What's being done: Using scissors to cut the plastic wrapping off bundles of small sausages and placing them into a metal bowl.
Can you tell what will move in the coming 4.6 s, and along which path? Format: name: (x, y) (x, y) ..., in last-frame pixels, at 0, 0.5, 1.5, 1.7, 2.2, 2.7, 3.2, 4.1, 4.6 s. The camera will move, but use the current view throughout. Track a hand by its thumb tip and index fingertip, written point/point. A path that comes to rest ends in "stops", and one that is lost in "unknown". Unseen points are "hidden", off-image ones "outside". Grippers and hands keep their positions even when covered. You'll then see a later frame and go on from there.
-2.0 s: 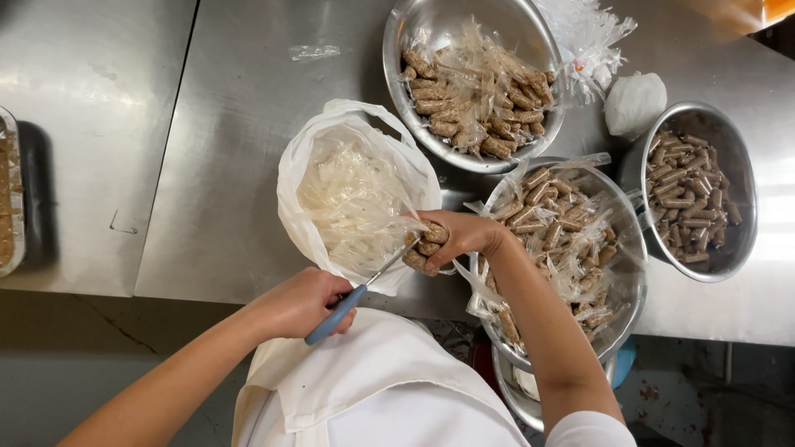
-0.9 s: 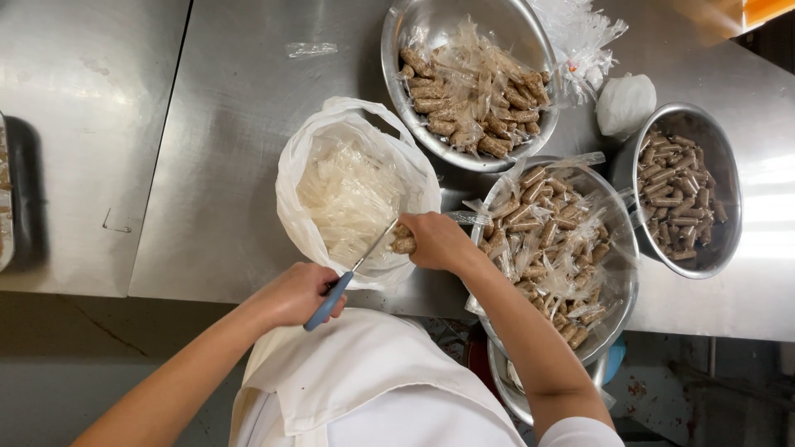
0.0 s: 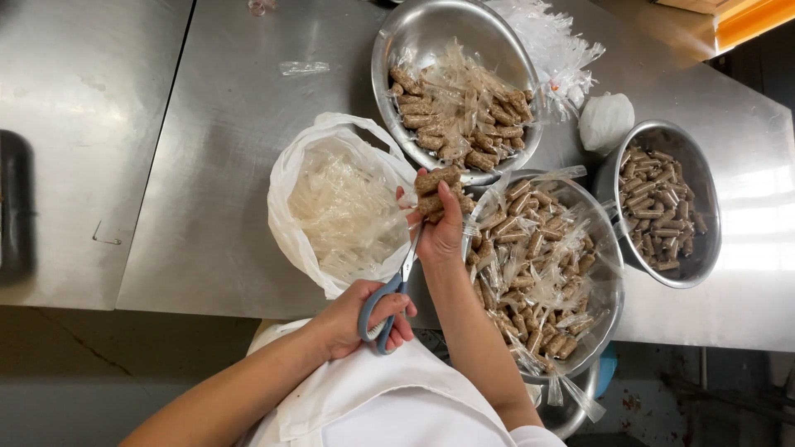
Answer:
blue-handled scissors: (396, 286) (390, 282) (388, 274) (383, 281) (381, 282) (382, 277) (293, 250) (256, 162) (382, 116)
bunch of wrapped sausages: (441, 195) (442, 198) (437, 211) (437, 215) (438, 215) (439, 217) (741, 174) hidden hidden
left hand: (410, 298)/(409, 314) (401, 297)/(402, 312) (400, 290)/(400, 305) (394, 298)/(396, 312) (393, 304)/(395, 313) (393, 292)/(396, 311) (314, 254)/(304, 235) (246, 199)/(241, 159) (359, 138)/(363, 101)
right hand: (441, 185)/(435, 174) (442, 184)/(442, 183) (437, 197)/(437, 201) (435, 205)/(437, 206) (434, 206)/(438, 204) (435, 211)/(443, 204) (779, 273)/(762, 216) (451, 197)/(464, 178) (334, 267)/(319, 237)

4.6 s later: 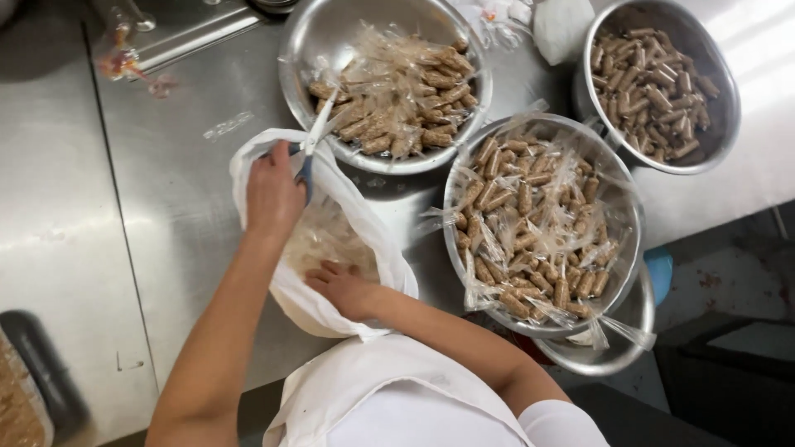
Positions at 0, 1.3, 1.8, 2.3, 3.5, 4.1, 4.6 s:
blue-handled scissors: (309, 149) (338, 275) (392, 272) (406, 276) (425, 277) (408, 307) (373, 320)
bunch of wrapped sausages: hidden (531, 181) (618, 199) (558, 205) (565, 201) (560, 204) (433, 244)
left hand: (298, 181)/(284, 145) (357, 299)/(333, 270) (399, 296)/(385, 263) (412, 300)/(400, 268) (411, 308)/(416, 274) (422, 342)/(406, 304) (384, 354)/(369, 335)
right hand: (333, 306)/(308, 284) (525, 196)/(527, 174) (589, 210)/(585, 192) (569, 224)/(555, 199) (551, 206)/(568, 187) (549, 218)/(571, 188) (430, 267)/(417, 232)

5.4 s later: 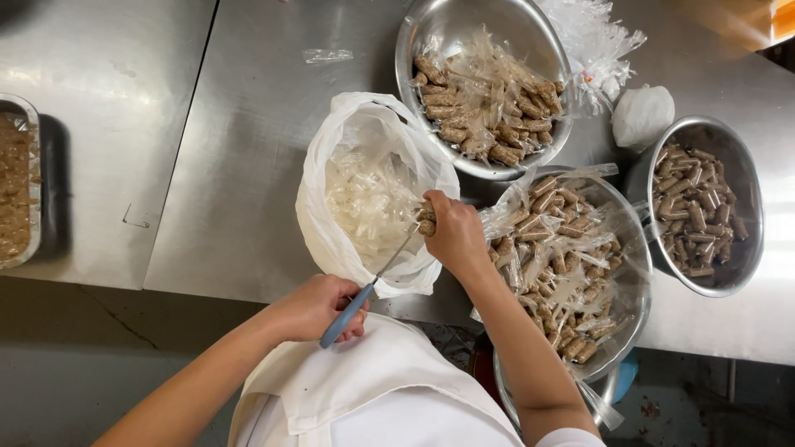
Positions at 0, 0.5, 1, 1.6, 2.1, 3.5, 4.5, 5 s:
blue-handled scissors: (366, 291) (354, 280) (355, 285) (356, 281) (396, 296) (385, 276) stops
bunch of wrapped sausages: (429, 219) (413, 216) (414, 214) (409, 229) (465, 184) (448, 208) (446, 216) (441, 223)
left hand: (364, 323)/(366, 316) (357, 307)/(359, 312) (362, 317)/(366, 320) (360, 308)/(361, 310) (403, 320)/(405, 332) (394, 300)/(393, 302) (388, 297)/(395, 309) (385, 291)/(392, 303)
right hand: (434, 229)/(426, 201) (427, 209)/(417, 196) (431, 205)/(420, 194) (417, 218)/(409, 215) (469, 177)/(469, 164) (436, 202)/(448, 191) (430, 210)/(453, 203) (429, 214)/(450, 210)

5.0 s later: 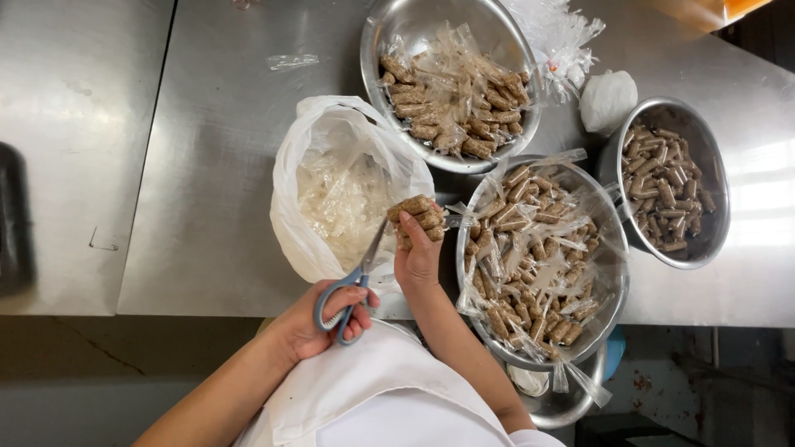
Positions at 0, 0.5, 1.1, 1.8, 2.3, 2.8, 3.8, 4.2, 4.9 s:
blue-handled scissors: (358, 277) (343, 274) (397, 270) (446, 277) (451, 278) (456, 277) (455, 277) (469, 301) (354, 273)
bunch of wrapped sausages: hidden hidden (676, 267) (551, 308) (558, 322) (546, 319) (545, 304) (582, 259) (427, 207)
left hand: (365, 292)/(373, 303) (352, 283)/(358, 297) (406, 280)/(406, 291) (456, 291)/(453, 298) (460, 292)/(457, 299) (466, 292)/(462, 300) (465, 294)/(462, 299) (477, 324)/(467, 317) (354, 302)/(342, 305)
right hand: (404, 212)/(425, 206) (637, 202)/(683, 209) (663, 270)/(675, 265) (543, 309)/(548, 306) (544, 330)/(556, 322) (534, 325)/(545, 319) (530, 309)/(547, 296) (558, 262)/(564, 252) (417, 233)/(416, 203)

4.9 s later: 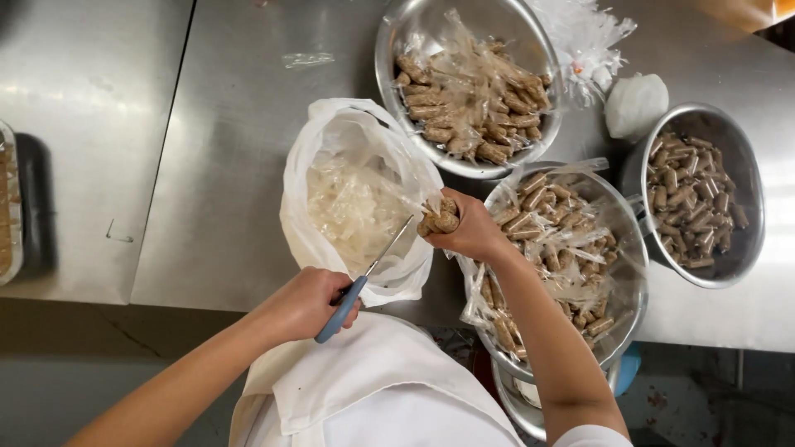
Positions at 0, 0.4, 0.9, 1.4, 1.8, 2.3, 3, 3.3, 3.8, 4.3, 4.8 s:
blue-handled scissors: (360, 283) (339, 277) (334, 280) (336, 282) (335, 286) (320, 276) (369, 281) (366, 274) (366, 277) (363, 278) (353, 278)
bunch of wrapped sausages: (439, 219) (421, 223) (412, 224) (405, 233) (403, 228) (400, 231) (428, 190) (425, 194) (424, 202) (428, 208) (496, 223)
left hand: (359, 313)/(347, 315) (336, 309)/(325, 309) (327, 310)/(319, 310) (329, 309)/(322, 308) (327, 311)/(324, 310) (321, 301)/(325, 305) (379, 300)/(383, 313) (377, 291)/(380, 304) (377, 300)/(381, 309) (374, 299)/(379, 309) (363, 296)/(367, 307)
right hand: (427, 245)/(428, 214) (414, 251)/(409, 221) (412, 248)/(403, 227) (403, 266)/(386, 241) (410, 250)/(396, 226) (405, 254)/(393, 228) (425, 176)/(421, 168) (422, 185)/(418, 178) (415, 190)/(421, 185) (421, 197)/(428, 194) (498, 211)/(499, 210)

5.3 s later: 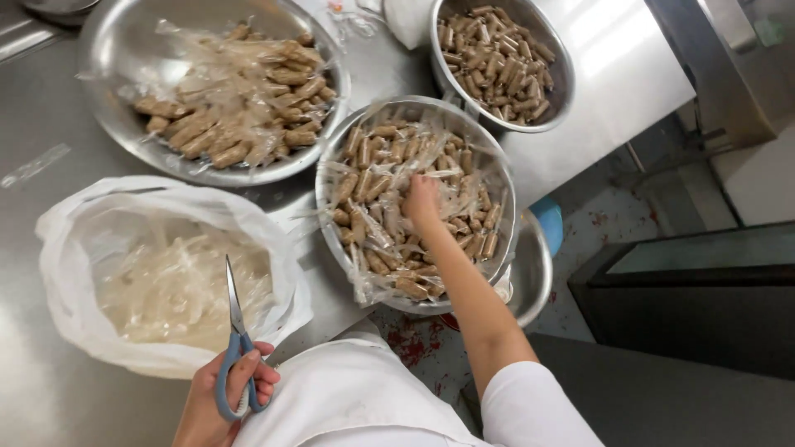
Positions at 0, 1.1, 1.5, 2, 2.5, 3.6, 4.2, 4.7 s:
blue-handled scissors: (238, 340) (320, 296) (329, 292) (314, 292) (315, 300) (217, 367) (208, 377) (190, 381)
bunch of wrapped sausages: hidden (476, 215) (450, 237) (483, 181) (466, 153) (243, 263) (244, 261) (246, 286)
left hand: (255, 350)/(272, 351) (339, 305)/(346, 309) (348, 302)/(353, 305) (333, 301)/(338, 304) (332, 320)/(334, 303) (232, 391)/(222, 400) (220, 409)/(213, 418) (204, 404)/(213, 405)
right hand: (413, 201)/(412, 185) (475, 222)/(471, 206) (453, 255)/(450, 242) (477, 187)/(479, 186) (445, 164)/(456, 152) (259, 285)/(235, 269) (270, 272)/(244, 259) (273, 289)/(242, 285)

